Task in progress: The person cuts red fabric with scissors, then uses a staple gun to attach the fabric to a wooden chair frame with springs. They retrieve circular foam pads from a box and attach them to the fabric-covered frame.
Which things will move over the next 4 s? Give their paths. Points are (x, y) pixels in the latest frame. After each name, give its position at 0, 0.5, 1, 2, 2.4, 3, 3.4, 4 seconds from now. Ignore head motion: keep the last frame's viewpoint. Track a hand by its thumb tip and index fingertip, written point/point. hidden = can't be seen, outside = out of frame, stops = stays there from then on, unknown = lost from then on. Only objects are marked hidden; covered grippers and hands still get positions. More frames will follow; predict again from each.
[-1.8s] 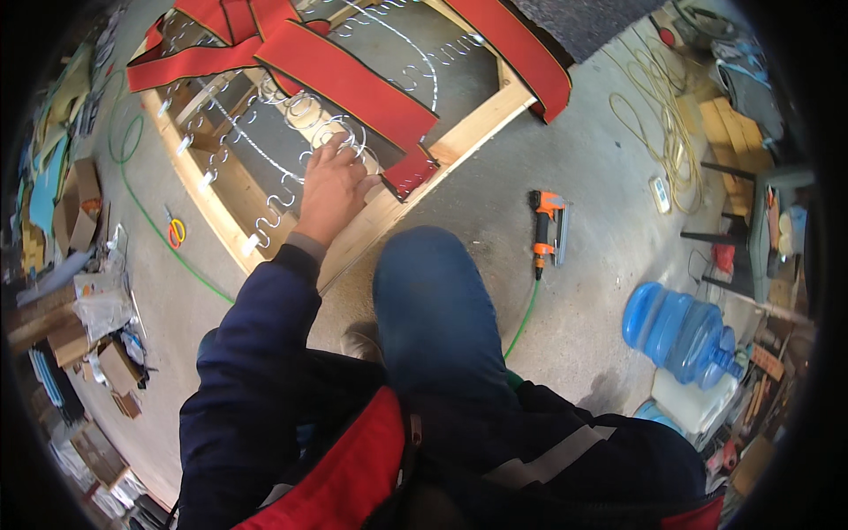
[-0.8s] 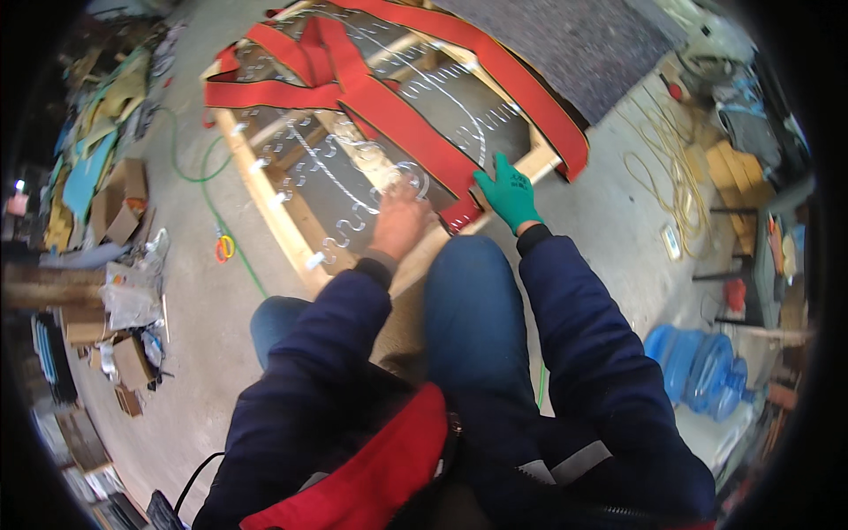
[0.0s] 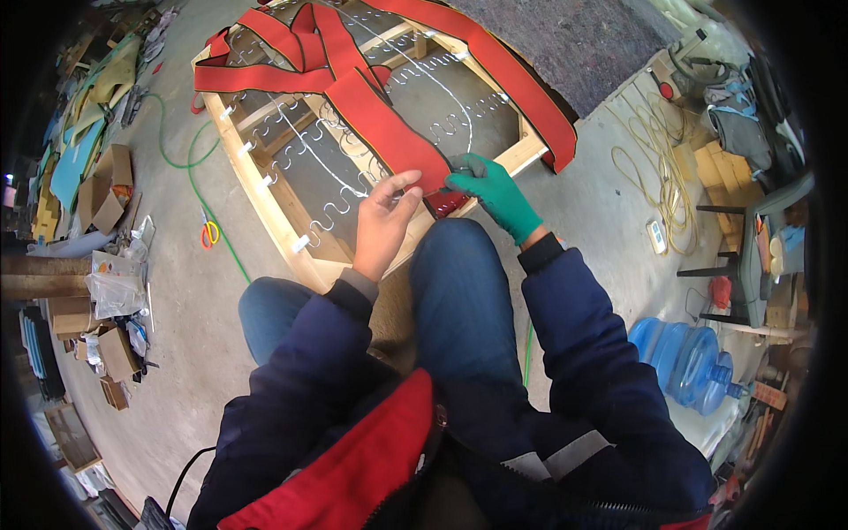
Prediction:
orange pneumatic staple gun: (558, 240) (558, 240) (558, 240) (558, 240) (558, 240) (558, 240) (551, 262) (554, 259)
red webbing strap: (360, 103) (372, 113) (379, 107) (377, 117) (379, 115) (377, 120) stops
left hand: (412, 196)/(415, 174) (436, 207)/(433, 190) (442, 221)/(440, 204) (444, 227)/(448, 211) (440, 227)/(442, 215) (438, 227)/(446, 219) (438, 231)/(448, 219) (447, 218)/(453, 209)
right hand: (451, 177)/(446, 165) (459, 173)/(458, 182) (463, 189)/(466, 195) (467, 201)/(471, 192) (467, 201)/(463, 186) (478, 206)/(479, 186) (536, 280)/(554, 269) (543, 274)/(555, 268)

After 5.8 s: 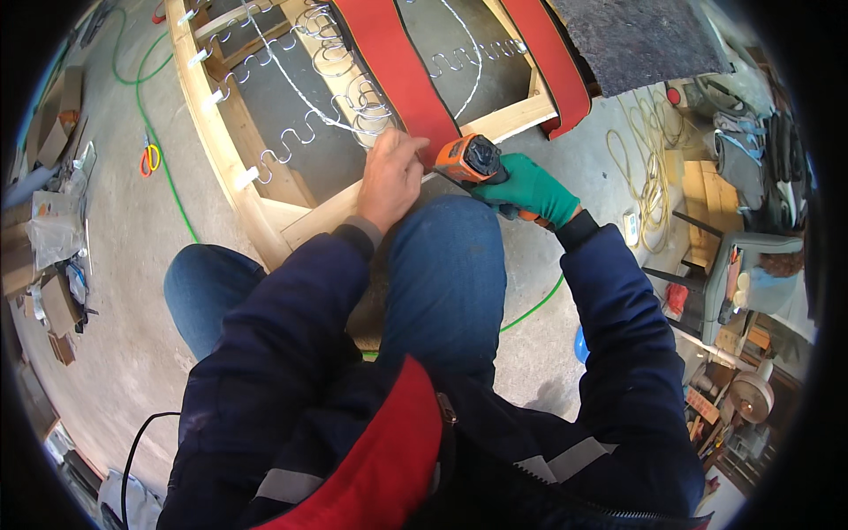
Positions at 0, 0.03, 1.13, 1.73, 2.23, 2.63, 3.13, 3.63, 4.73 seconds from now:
orange pneumatic staple gun: (485, 172) (483, 172) (519, 156) (535, 241) (545, 256) stops
red webbing strap: (380, 40) (378, 41) (379, 39) (376, 31) (369, 23) (377, 25) stops
red webbing strap: (541, 40) (541, 40) (541, 40) (541, 40) (526, 13) (589, 40) (587, 9) (597, 27) (573, 22)
left hand: (414, 160)/(425, 145) (413, 159)/(423, 144) (409, 152)/(414, 134) (406, 154)/(414, 141) (402, 157)/(411, 143) (440, 138)/(441, 121) (501, 118)/(501, 116) (485, 92)/(492, 122) (505, 119)/(500, 123)
right hand: (479, 192)/(484, 195) (477, 193)/(482, 196) (496, 171)/(496, 173) (510, 246)/(527, 239) (561, 124)/(565, 120) (605, 90)/(593, 91) (594, 69)/(572, 73) (543, 149)/(527, 143) (551, 114)/(537, 105)

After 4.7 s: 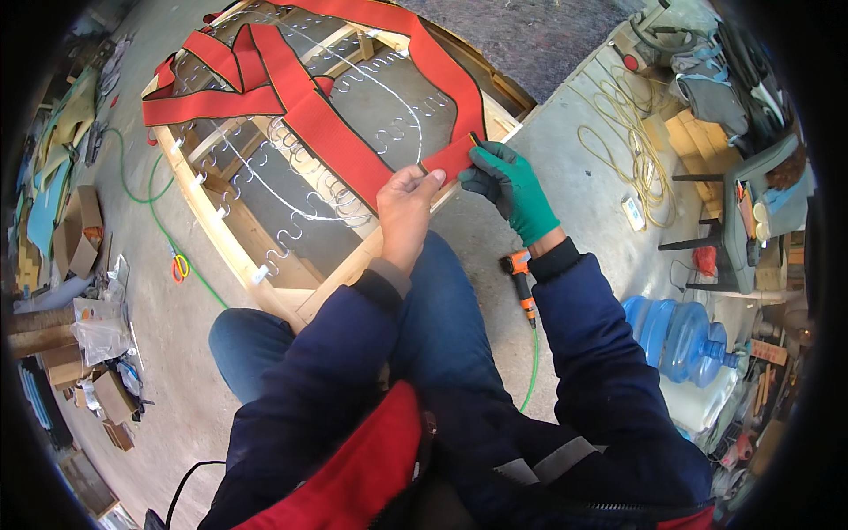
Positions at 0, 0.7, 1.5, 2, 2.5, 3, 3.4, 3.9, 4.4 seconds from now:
orange pneumatic staple gun: (519, 278) (519, 278) hidden hidden (523, 282) (551, 256) (505, 176) (481, 174) (465, 196)
red webbing strap: (441, 69) (379, 67) (389, 73) (399, 75) (406, 81) (403, 81) (392, 82) (366, 85) (353, 92)
left hand: (440, 171)/(438, 175) (382, 77)/(378, 81) (446, 199)/(449, 168) (452, 205)/(451, 170) (440, 201)/(449, 174) (439, 202)/(448, 175) (439, 201)/(449, 174) (444, 200)/(453, 172) (442, 200)/(443, 183)
right hand: (476, 150)/(468, 145) (455, 135)/(453, 136) (463, 151)/(466, 150) (494, 155)/(507, 143) (511, 289)/(524, 281) (552, 255)/(550, 254) (497, 169)/(494, 174) (475, 170)/(475, 176) (457, 189)/(460, 198)

